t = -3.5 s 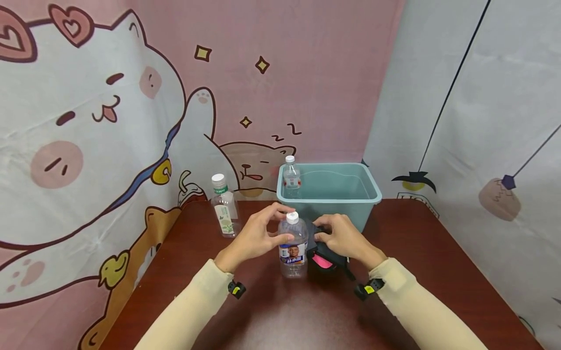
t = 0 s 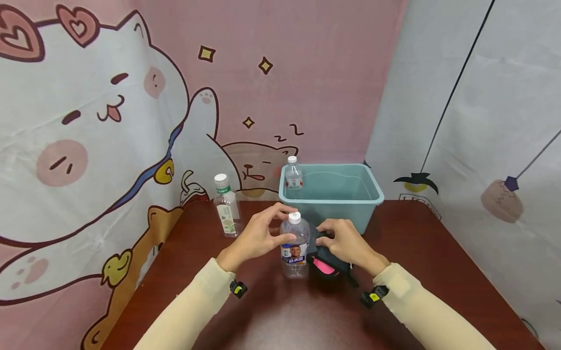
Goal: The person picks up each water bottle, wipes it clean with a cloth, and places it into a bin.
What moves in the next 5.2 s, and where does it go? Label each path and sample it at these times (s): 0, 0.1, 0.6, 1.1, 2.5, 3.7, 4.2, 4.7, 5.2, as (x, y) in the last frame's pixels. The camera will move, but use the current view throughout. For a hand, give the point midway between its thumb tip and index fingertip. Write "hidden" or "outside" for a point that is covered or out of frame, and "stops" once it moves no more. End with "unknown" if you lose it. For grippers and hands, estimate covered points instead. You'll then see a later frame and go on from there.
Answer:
dark gray and pink cloth: (326, 261) (326, 256) (319, 240) (319, 241) (325, 275) (325, 257) (316, 242) (317, 242) (335, 242)
right hand: (320, 238) (321, 233) (310, 220) (311, 221) (321, 258) (319, 233) (309, 221) (312, 220) (331, 220)

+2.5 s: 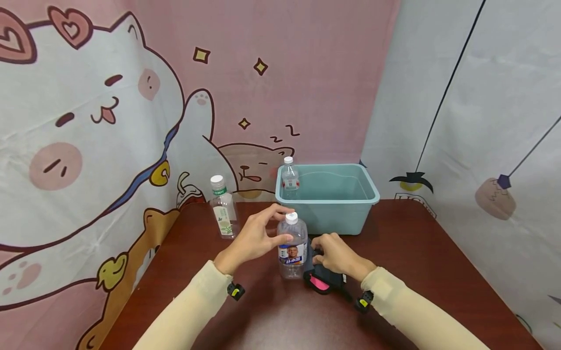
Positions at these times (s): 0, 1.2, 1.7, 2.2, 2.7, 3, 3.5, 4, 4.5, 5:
dark gray and pink cloth: (323, 275) (322, 257) (312, 242) (314, 242) (331, 242) (331, 244) (329, 247) (330, 247) (330, 247) (322, 241)
right hand: (318, 258) (316, 232) (305, 221) (308, 220) (327, 220) (327, 222) (325, 227) (327, 227) (326, 227) (319, 221)

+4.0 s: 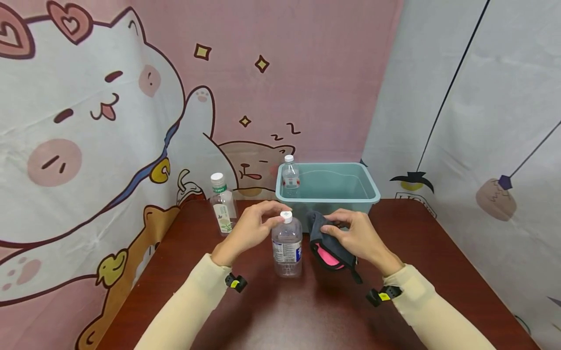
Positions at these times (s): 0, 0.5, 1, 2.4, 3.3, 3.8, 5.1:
dark gray and pink cloth: (330, 246) (329, 246) (321, 241) (321, 263) (323, 271) (323, 258) (317, 242)
left hand: (294, 216) (294, 217) (295, 227) stops
right hand: (327, 226) (326, 226) (319, 220) (315, 242) (315, 253) (316, 237) (310, 223)

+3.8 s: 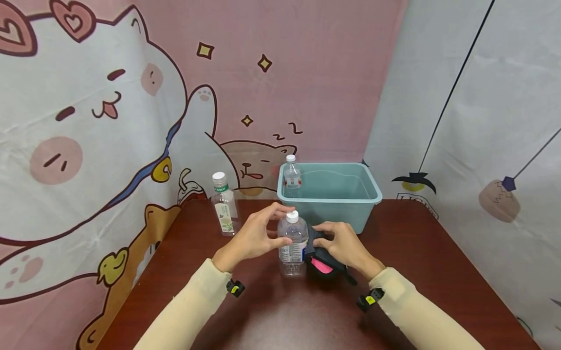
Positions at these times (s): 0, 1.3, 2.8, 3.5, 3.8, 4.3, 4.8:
dark gray and pink cloth: (324, 259) (319, 243) (326, 272) (325, 267) (324, 256) (317, 243) (318, 243)
right hand: (318, 237) (312, 224) (316, 254) (318, 248) (318, 236) (309, 221) (311, 222)

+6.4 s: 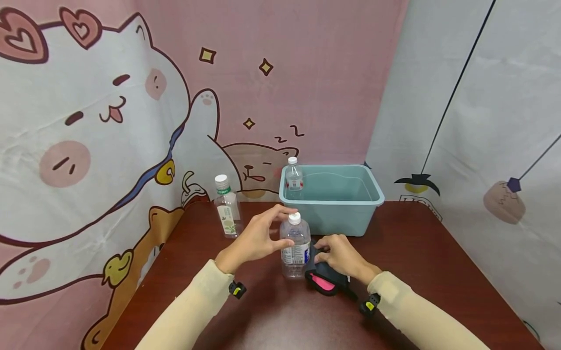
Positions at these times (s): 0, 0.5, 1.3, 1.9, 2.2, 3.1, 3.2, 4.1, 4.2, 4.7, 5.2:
clear water bottle with blue and white label: (295, 248) (295, 248) (294, 249) (294, 248) (294, 248) (295, 247) (295, 247) (293, 229) (293, 225) (294, 195) (297, 161)
dark gray and pink cloth: (326, 275) (325, 263) (318, 245) (322, 246) (327, 247) (333, 251) (335, 252) (340, 254) stops
left hand: (301, 229) (301, 229) (301, 229) (301, 229) (301, 228) (304, 220) (304, 221) (299, 203) (298, 197) (295, 161) (297, 127)
right hand: (319, 255) (320, 242) (310, 223) (315, 224) (322, 225) (330, 231) (331, 231) (339, 233) stops

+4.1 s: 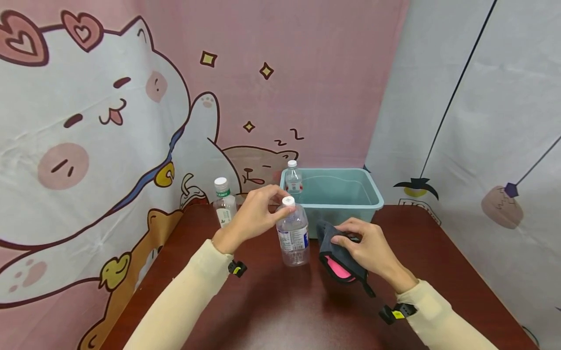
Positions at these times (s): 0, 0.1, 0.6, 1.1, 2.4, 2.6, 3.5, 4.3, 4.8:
clear water bottle with blue and white label: (293, 233) (293, 229) (294, 199) (297, 165) (321, 183) (321, 189) (325, 196) stops
left hand: (298, 206) (298, 201) (295, 165) (297, 131) (331, 161) (331, 168) (334, 182) (328, 176) (297, 171)

